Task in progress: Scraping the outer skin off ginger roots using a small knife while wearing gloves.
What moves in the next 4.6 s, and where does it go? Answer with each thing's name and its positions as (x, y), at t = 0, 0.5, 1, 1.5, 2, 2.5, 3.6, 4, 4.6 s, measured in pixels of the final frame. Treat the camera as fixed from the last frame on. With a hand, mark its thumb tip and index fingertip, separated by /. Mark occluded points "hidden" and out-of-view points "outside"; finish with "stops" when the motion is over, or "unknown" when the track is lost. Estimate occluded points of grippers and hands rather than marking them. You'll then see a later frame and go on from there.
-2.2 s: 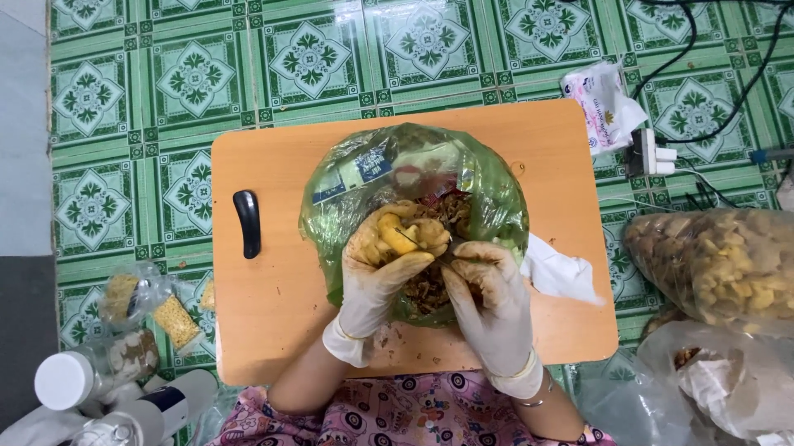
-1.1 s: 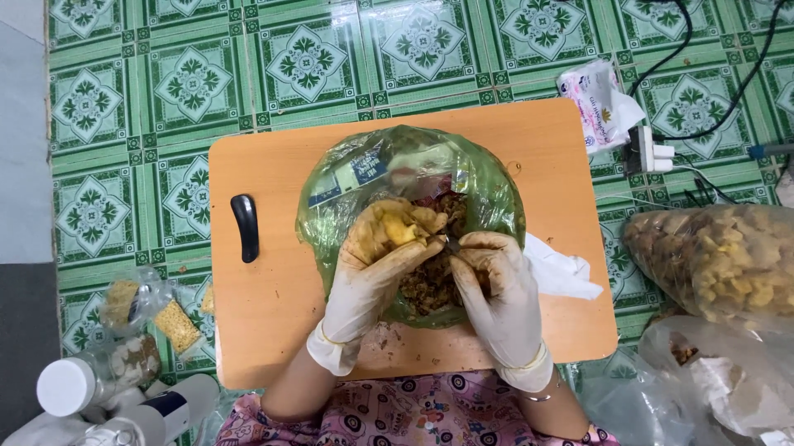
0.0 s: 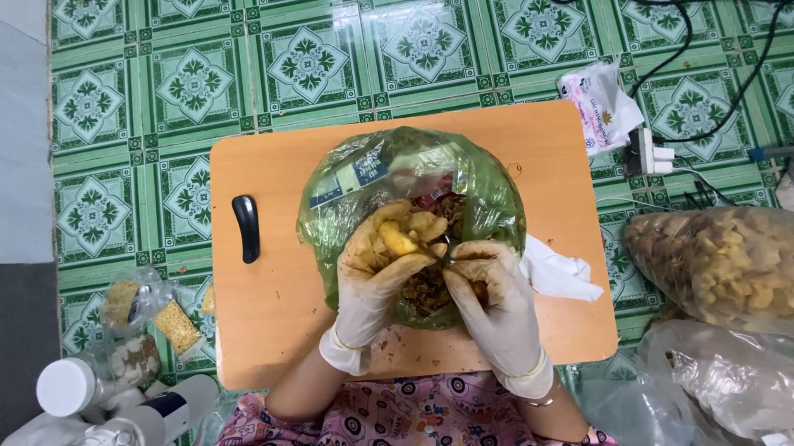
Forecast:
peeled yellow ginger piece: (398, 239) (399, 241) (399, 241) (406, 236) (413, 238) (409, 240) (392, 228) (382, 222) (379, 205)
small knife with orange handle: (448, 261) (446, 261) (446, 253) (459, 256) (451, 263) (450, 273) (458, 261) (455, 265) (425, 241)
left hand: (425, 262)/(407, 204) (430, 267)/(412, 203) (430, 260)/(407, 200) (381, 231)/(409, 187) (398, 226)/(429, 203) (396, 230)/(419, 200) (374, 214)/(391, 186) (372, 217)/(376, 187) (359, 210)/(374, 182)
right hand: (448, 280)/(455, 273) (446, 277)/(455, 276) (445, 269)/(453, 266) (458, 263)/(468, 262) (459, 267)/(464, 263) (459, 275)/(461, 269) (477, 261)/(476, 256) (474, 264)/(475, 264) (444, 256)/(446, 237)

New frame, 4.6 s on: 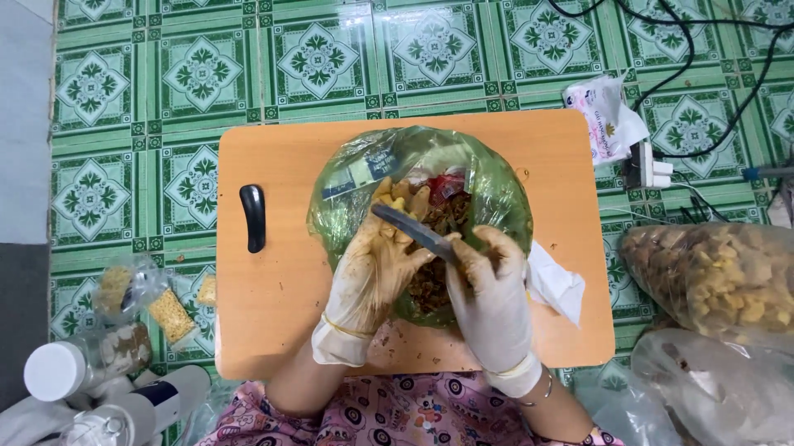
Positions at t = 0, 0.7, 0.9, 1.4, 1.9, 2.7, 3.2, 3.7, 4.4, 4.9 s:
peeled yellow ginger piece: (392, 206) (372, 205) (368, 204) (375, 216) (359, 209) (368, 227) (377, 236) (391, 234) (441, 259) (483, 276)
small knife with orange handle: (437, 244) (468, 275) (485, 285) (429, 264) (482, 281) (483, 261) (474, 233) (506, 268) (481, 249) (533, 272)
left hand: (373, 209)/(387, 183) (341, 197)/(353, 172) (339, 202)/(348, 172) (354, 214)/(365, 182) (339, 211)/(338, 175) (360, 237)/(353, 198) (362, 238)/(376, 200) (391, 246)/(394, 212) (433, 256)/(448, 232) (382, 234)/(442, 206)
right hand: (454, 260)/(459, 241) (482, 300)/(493, 279) (490, 308)/(494, 289) (443, 287)/(447, 291) (491, 311)/(496, 309) (490, 292)/(497, 291) (476, 250)/(482, 248) (511, 293)/(515, 287) (436, 288)/(451, 252) (487, 308)/(500, 277)

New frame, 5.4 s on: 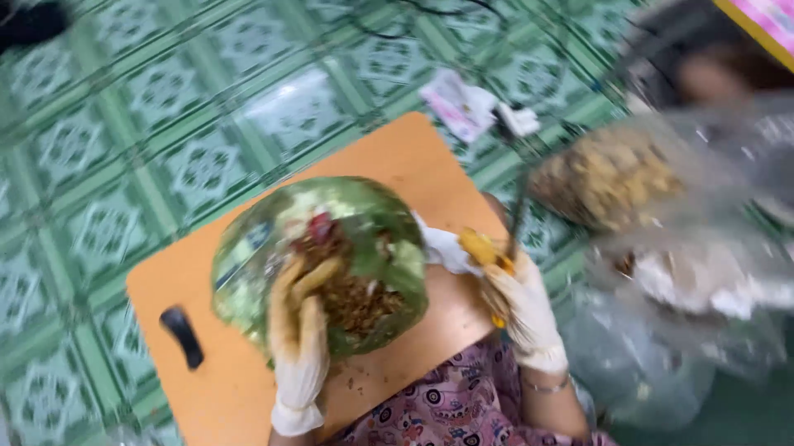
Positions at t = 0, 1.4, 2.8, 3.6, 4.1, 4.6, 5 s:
small knife with orange handle: (510, 251) (771, 171) (367, 273) (351, 320) (324, 312) (332, 299) (302, 278)
left hand: (322, 301)/(309, 263) (321, 287)/(322, 308) (178, 317)/(242, 272) (298, 264)/(295, 237) (169, 354)/(164, 284) (189, 338)/(199, 279) (157, 350)/(186, 274)
right hand: (489, 272)/(483, 243) (771, 208)/(776, 210) (391, 307)/(378, 275) (378, 346)/(354, 311) (347, 355)/(325, 311) (367, 341)/(345, 300) (333, 307)/(314, 280)

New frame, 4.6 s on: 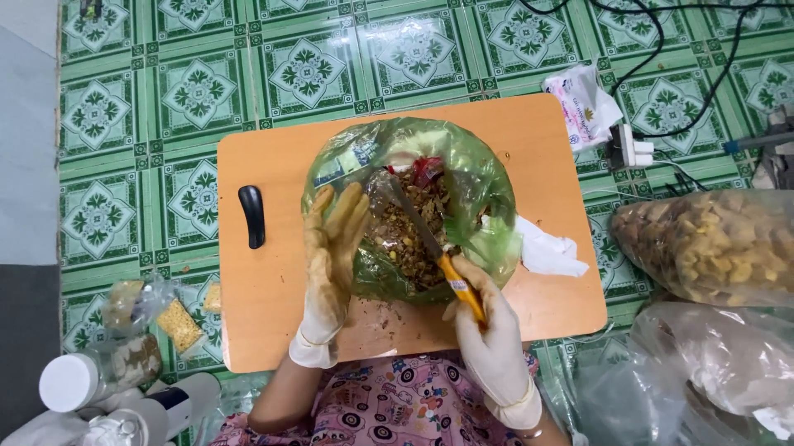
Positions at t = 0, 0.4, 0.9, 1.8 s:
small knife with orange handle: (440, 258) (410, 225) (414, 217) (436, 234)
left hand: (320, 240)/(331, 188) (295, 240)/(329, 179) (249, 258)/(304, 182) (384, 250)/(405, 250)
right hand: (462, 312)/(455, 264) (430, 264)/(422, 232) (443, 290)/(442, 244) outside

